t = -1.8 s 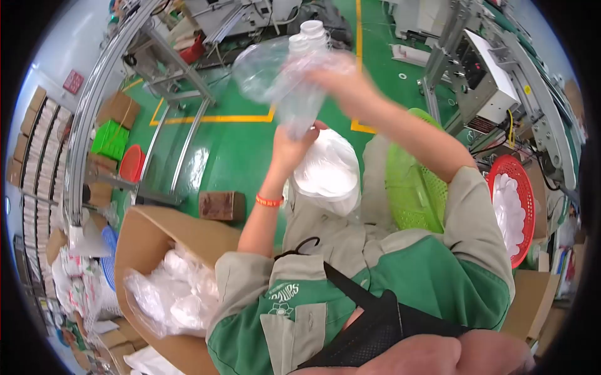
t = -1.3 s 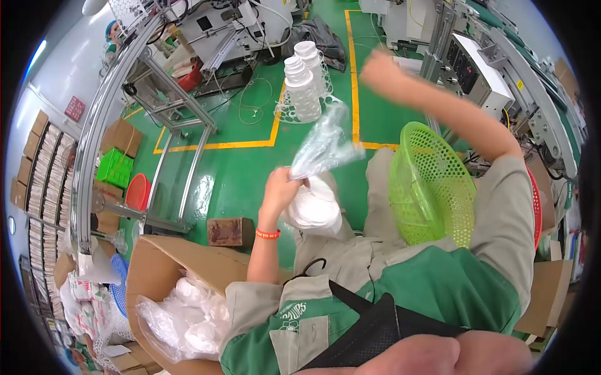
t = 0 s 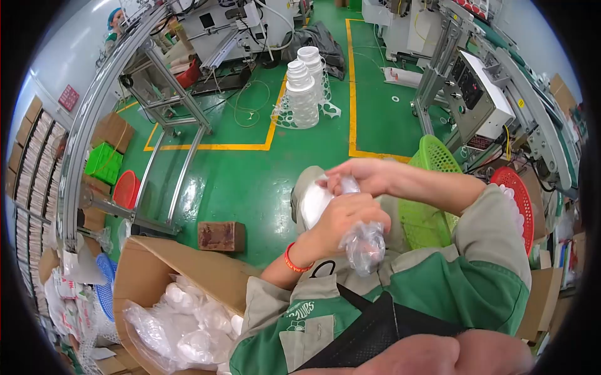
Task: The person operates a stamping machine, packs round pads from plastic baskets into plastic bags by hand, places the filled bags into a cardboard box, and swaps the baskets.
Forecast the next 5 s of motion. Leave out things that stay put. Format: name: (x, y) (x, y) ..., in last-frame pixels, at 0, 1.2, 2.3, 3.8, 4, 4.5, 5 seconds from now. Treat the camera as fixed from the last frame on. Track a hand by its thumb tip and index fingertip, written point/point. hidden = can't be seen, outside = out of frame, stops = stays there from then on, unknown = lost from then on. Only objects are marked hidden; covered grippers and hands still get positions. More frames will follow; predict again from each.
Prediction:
clear plastic bag of white pads: (324, 206) (323, 188) (300, 175) (325, 200) (324, 199) (327, 201) (329, 194)
left hand: (377, 234)/(376, 222) (326, 171)/(288, 135) (318, 177)/(315, 164) (316, 183)/(321, 176) (316, 180)/(318, 172) (315, 180)/(319, 174) (310, 174)/(317, 171)
right hand: (325, 175)/(320, 183) (321, 166)/(305, 157) (319, 153)/(320, 153) (324, 176)/(321, 182) (324, 171)/(324, 174) (322, 168)/(325, 161) (322, 181)/(329, 171)

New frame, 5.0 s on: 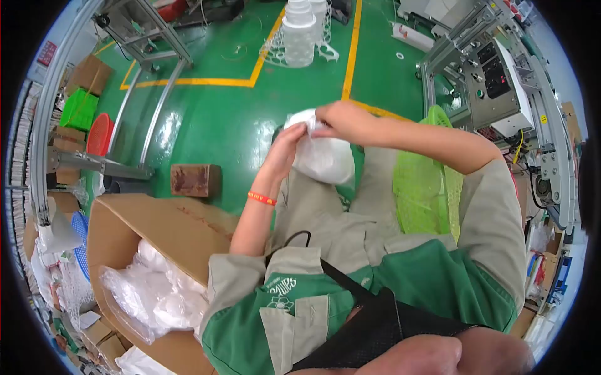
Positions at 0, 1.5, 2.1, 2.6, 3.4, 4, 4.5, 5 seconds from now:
clear plastic bag of white pads: (322, 152) (337, 193) (341, 193) (173, 322) stops
green plastic basket: (427, 183) (427, 183) (427, 183) (427, 183) (470, 209) (493, 227) (508, 239) (509, 234)
red plastic basket: (512, 190) (512, 190) (512, 190) (512, 190) (512, 190) (490, 220) (494, 308) (474, 323)
pile of white round pads: hidden (499, 223) (499, 223) (499, 223) (499, 223) (491, 222) (495, 308) (472, 322)
left hand: (303, 127)/(311, 123) (388, 180)/(392, 135) (351, 176)/(356, 158) (284, 96)/(279, 89) (432, 170)/(411, 153) (436, 194)/(424, 195) (471, 203)/(469, 202) (478, 204)/(470, 189)
right hand: (318, 137)/(327, 126) (390, 168)/(404, 154) (409, 150)/(428, 164) (36, 167)/(27, 133) (521, 215)/(522, 208) (487, 261)/(484, 259) (472, 337)/(470, 336) (450, 353)/(448, 352)

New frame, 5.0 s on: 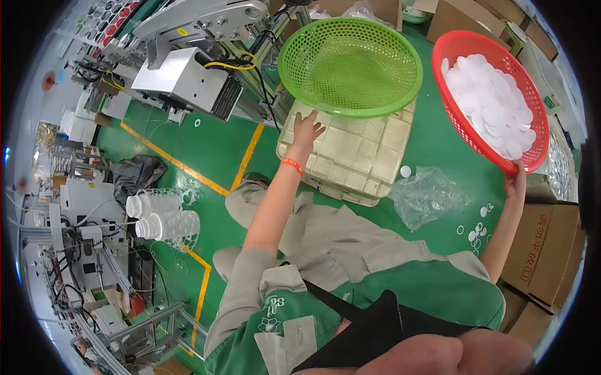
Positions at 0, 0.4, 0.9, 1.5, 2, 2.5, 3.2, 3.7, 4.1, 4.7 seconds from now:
red plastic basket: (490, 101) (403, 114) (242, 254) (234, 267) stops
clear plastic bag: hidden hidden hidden hidden outside outside (130, 344) (119, 292) (146, 291) (152, 282)
pile of white round pads: (488, 105) (400, 111) (240, 251) (236, 264) stops
left hand: (315, 113)/(302, 113) (243, 179)/(252, 165) (212, 318)/(193, 306) (187, 338)/(175, 340) outside outside (137, 362)/(127, 370) (116, 318)/(112, 315) (135, 298)/(137, 301) (148, 306)/(147, 306)
right hand: (515, 160)/(513, 161) (488, 192)/(483, 185) (294, 212)/(302, 203) (195, 101)/(183, 100) (192, 97)/(188, 93) (159, 165)/(156, 161) (90, 321)/(87, 317) (102, 279)/(88, 275) (135, 271)/(131, 268) (141, 262)/(145, 265)

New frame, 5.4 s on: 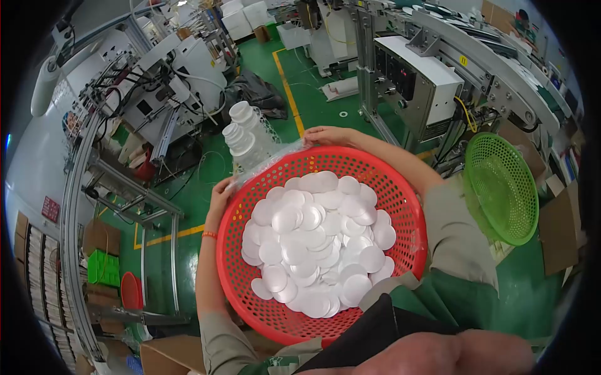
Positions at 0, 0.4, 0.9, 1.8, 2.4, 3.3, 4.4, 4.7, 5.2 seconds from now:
red plastic basket: (321, 244) (321, 247) (333, 269) (346, 287) (334, 299) (358, 291) (364, 286) (355, 286) (362, 283)
clear plastic bag: (268, 161) (272, 169) (301, 212) (305, 224) (284, 225) (307, 230) stops
pile of white round pads: (317, 242) (319, 245) (335, 271) (333, 268) (316, 265) (341, 260) stops
left hand: (232, 185)/(235, 177) (236, 199)/(237, 199) (274, 234)/(277, 234) (280, 246)/(282, 246) (264, 244)/(267, 243) (286, 244)/(294, 245) (287, 245)/(293, 247) (288, 247)/(294, 247) (296, 253)/(300, 253)
right hand: (306, 139)/(304, 144) (319, 155)/(310, 156) (336, 198)/(331, 199) (329, 217)/(327, 218) (313, 215)/(309, 219) (333, 214)/(333, 216) (333, 217)/(333, 217) (331, 221)/(330, 222) (333, 221)/(333, 223)

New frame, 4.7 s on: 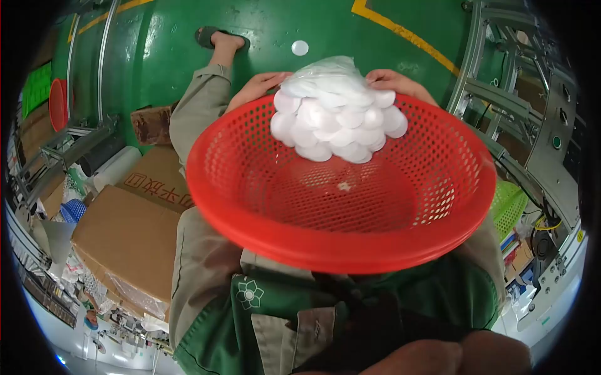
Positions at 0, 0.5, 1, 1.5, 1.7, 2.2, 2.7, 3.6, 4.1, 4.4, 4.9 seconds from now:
red plastic basket: (342, 183) (351, 185) (356, 188) (356, 195) (356, 185) (382, 28) (407, 3) stops
clear plastic bag: (327, 77) (323, 71) (324, 73) (325, 72) (323, 76) (317, 80) (279, 104) (339, 80) (368, 273) (392, 336) (419, 305)
pile of white round pads: (336, 120) (336, 115) (342, 111) (329, 96) (319, 71) (305, 77) (273, 100) (316, 52) (361, 278) (389, 333) (403, 312)
left hand: (288, 81)/(295, 81) (294, 92)/(297, 92) (300, 99)/(303, 99) (292, 94)/(295, 94) (292, 94)/(293, 94) (319, 101)/(315, 103) (317, 131)/(308, 127) (363, 97)/(352, 86) (438, 322)/(438, 308) outside (400, 275)/(405, 256)
right hand: (374, 89)/(371, 87) (375, 87)/(372, 88) (381, 88)/(380, 91) (377, 88)/(376, 88) (381, 95)/(373, 91) (433, 59)/(432, 50) (298, 54)/(303, 40) (330, 102)/(334, 88) (385, 223)/(435, 169) (392, 355)/(403, 333) (476, 347)/(493, 340)

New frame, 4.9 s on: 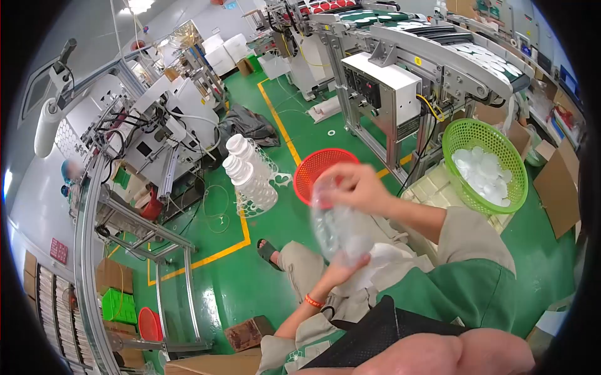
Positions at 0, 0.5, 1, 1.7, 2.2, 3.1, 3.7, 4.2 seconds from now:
clear plastic bag: (352, 242) (330, 247) (332, 265) (351, 267) (325, 266) (273, 225) (313, 221) (312, 212)
pile of white round pads: (380, 262) (350, 263) (331, 277) hidden hidden (289, 246) (325, 236) (334, 223)
left hand: (365, 257)/(363, 250) (345, 249)/(349, 254) (335, 260)/(327, 254) (349, 263)/(339, 237) (331, 257)/(329, 249) (217, 217)/(207, 207) (268, 232)/(260, 219) (314, 243)/(285, 200)
right hand: (332, 193)/(327, 183) (353, 187)/(347, 181) (378, 194)/(376, 192) (334, 255)/(333, 265) (340, 242)/(339, 262) (279, 163)/(268, 162) (297, 176)/(306, 176) (300, 178)/(303, 180)

